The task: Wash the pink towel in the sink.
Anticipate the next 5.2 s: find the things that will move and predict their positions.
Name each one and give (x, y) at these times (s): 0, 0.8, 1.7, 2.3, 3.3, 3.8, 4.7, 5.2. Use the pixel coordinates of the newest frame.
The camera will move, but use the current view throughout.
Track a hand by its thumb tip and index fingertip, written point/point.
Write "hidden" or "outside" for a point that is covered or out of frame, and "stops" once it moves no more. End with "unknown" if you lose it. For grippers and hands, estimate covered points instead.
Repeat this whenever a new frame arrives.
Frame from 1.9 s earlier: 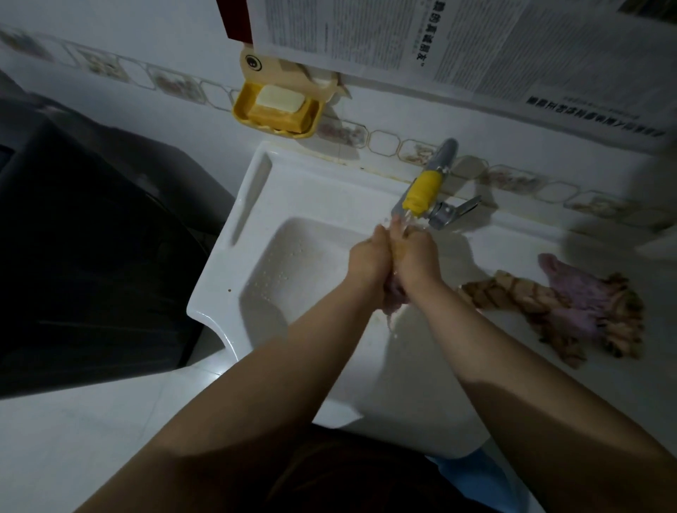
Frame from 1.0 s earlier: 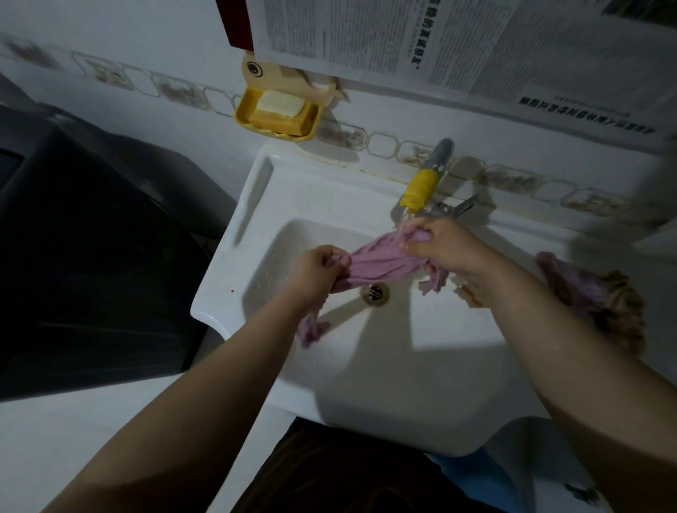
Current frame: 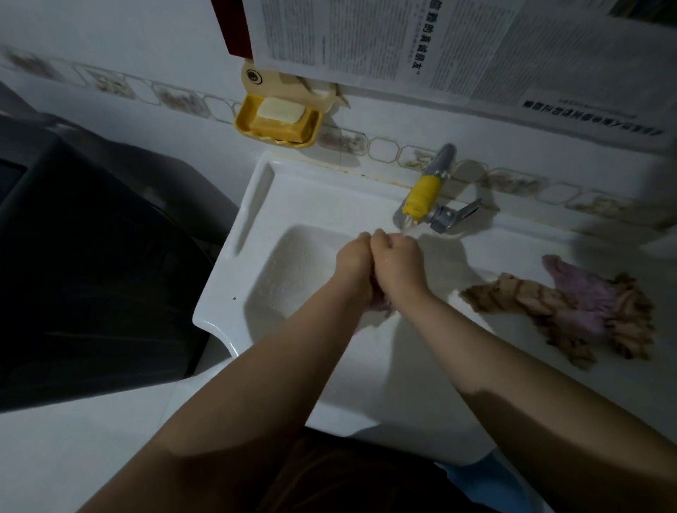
pink towel: (379, 299) (375, 266) (377, 276) (391, 315) (382, 309) (374, 311) (377, 272) (379, 310)
left hand: (377, 241)/(387, 252) (364, 230)/(382, 254) (377, 224)/(384, 227) (382, 249)/(405, 269) (385, 221)/(402, 251) (369, 228)/(384, 248) (358, 247)/(373, 256) (374, 234)/(388, 253)
right hand: (378, 228)/(370, 250) (389, 229)/(388, 249) (363, 254)/(364, 243) (393, 208)/(391, 229) (381, 216)/(381, 254) (375, 217)/(370, 252) (392, 220)/(392, 227) (378, 225)/(372, 248)

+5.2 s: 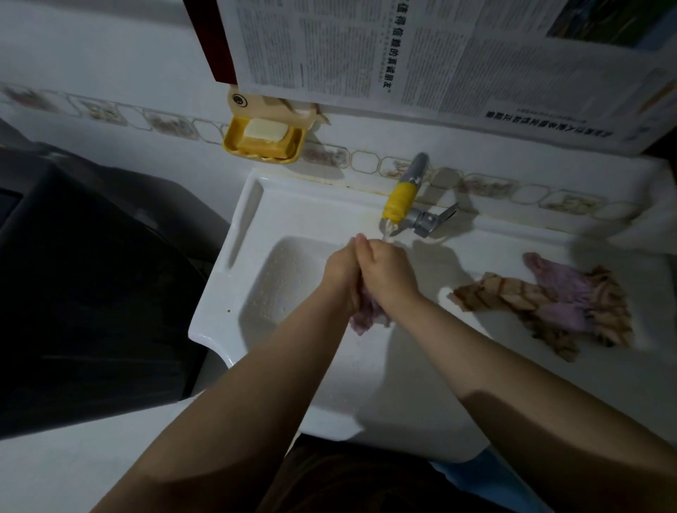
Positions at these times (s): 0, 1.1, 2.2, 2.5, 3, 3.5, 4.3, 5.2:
pink towel: (368, 312) (363, 276) (370, 305) (368, 311) (367, 321) (366, 265) (373, 263) (371, 252)
right hand: (362, 231)/(358, 253) (351, 254)/(346, 239) (411, 306)/(412, 297) (340, 332)/(343, 327) (343, 348)/(368, 352) (392, 267)/(388, 267) (372, 205)/(377, 225) (381, 242)/(386, 240)

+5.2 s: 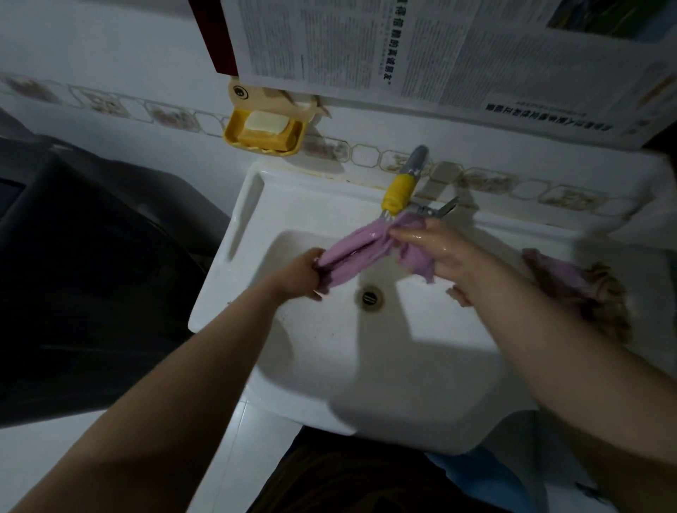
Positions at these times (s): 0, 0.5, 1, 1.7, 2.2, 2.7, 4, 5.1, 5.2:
pink towel: (370, 245) (368, 224) (385, 256) (374, 284) (379, 291) (375, 300) (425, 327) (417, 311) (410, 295)
left hand: (323, 276)/(331, 265) (377, 278)/(381, 279) (362, 263)/(364, 264) (303, 284)/(320, 263) (404, 329)/(408, 307) (356, 258)/(401, 265) (407, 282)/(426, 272) (430, 351)/(427, 336) (414, 324)/(408, 313)
right hand: (380, 235)/(385, 233) (352, 222)/(355, 222) (387, 215)/(379, 228) (404, 310)/(411, 297) (397, 246)/(395, 250) (346, 314)/(362, 272) (395, 332)/(420, 319) (435, 267)/(429, 271) (455, 279)/(440, 278)

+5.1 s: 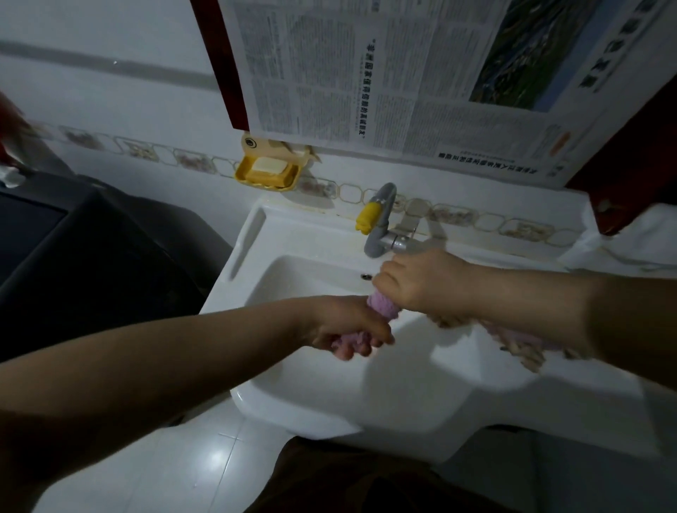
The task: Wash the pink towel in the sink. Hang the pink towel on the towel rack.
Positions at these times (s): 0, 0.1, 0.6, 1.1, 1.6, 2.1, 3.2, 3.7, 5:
pink towel: (381, 308) (378, 298) (364, 264) (356, 241) (334, 236) (348, 276) (171, 233) outside outside
left hand: (390, 340)/(389, 329) (381, 322)/(378, 314) (381, 261)/(376, 242) (379, 224)/(368, 212) (359, 223)/(355, 201) (357, 263)/(352, 244) (134, 128)/(115, 159) outside outside
right hand: (397, 274)/(389, 274) (415, 286)/(401, 283) (347, 283)/(365, 281) (324, 262)/(354, 267) (301, 256)/(325, 264) (320, 288)/(340, 296) (176, 216)/(185, 208) (151, 103)/(140, 117) outside

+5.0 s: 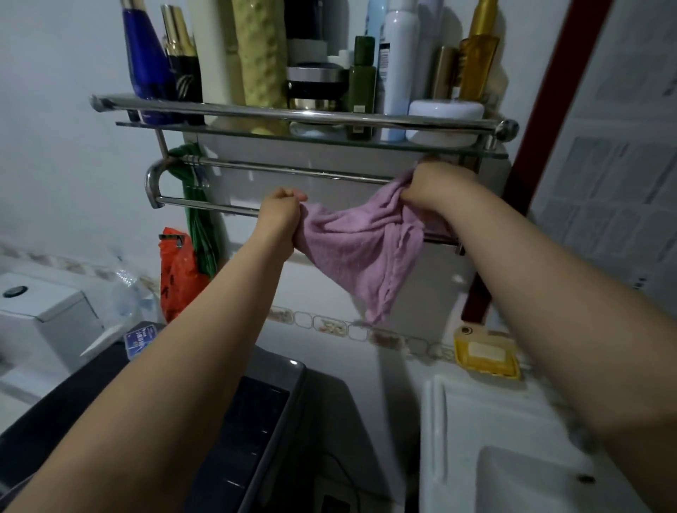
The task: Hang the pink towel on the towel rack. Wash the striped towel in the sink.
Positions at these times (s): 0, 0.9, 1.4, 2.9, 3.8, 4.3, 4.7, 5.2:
pink towel: (365, 245) (343, 243) (348, 293) (389, 289) (671, 376) stops
left hand: (291, 212)/(307, 199) (260, 204)/(268, 178) (301, 218)/(312, 201) (372, 240)/(374, 231) outside outside outside (656, 479)/outside
right hand: (406, 192)/(417, 187) (427, 182)/(425, 195) (430, 242)/(415, 233) (448, 242)/(448, 230) outside outside outside outside

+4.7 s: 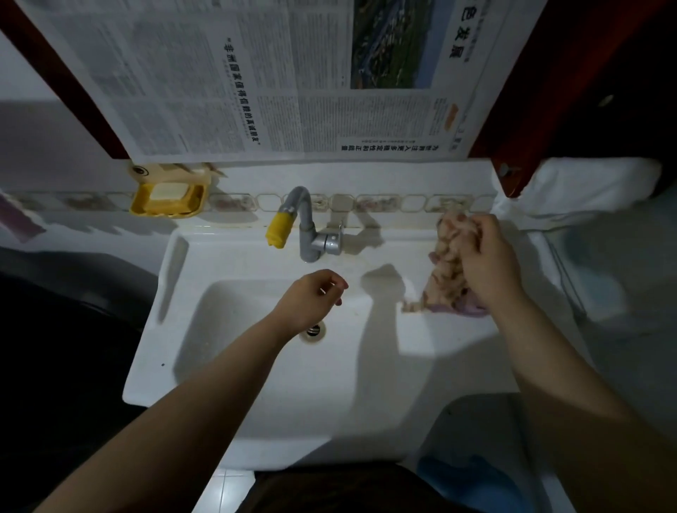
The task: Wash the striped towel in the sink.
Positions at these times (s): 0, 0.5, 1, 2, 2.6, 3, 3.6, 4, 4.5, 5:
tan and brown striped towel: (449, 262) (292, 319) (291, 291) (303, 302) (280, 321) (282, 325) (292, 315) (285, 313) (276, 318) (287, 338)
left hand: (340, 281)/(348, 288) (286, 279)/(301, 273) (287, 275)/(296, 250) (299, 275)/(298, 246) (267, 282)/(280, 283) (270, 272)/(288, 292) (274, 270)/(298, 291) (264, 268)/(294, 287) (273, 273)/(284, 291) (276, 279)/(287, 288)
right hand: (466, 229)/(463, 221) (317, 259)/(326, 258) (338, 232)/(342, 242) (323, 224)/(332, 251) (273, 284)/(284, 299) (267, 267)/(274, 290) (283, 259)/(282, 281) (279, 263)/(279, 278) (265, 263)/(267, 292) (271, 264)/(278, 284)

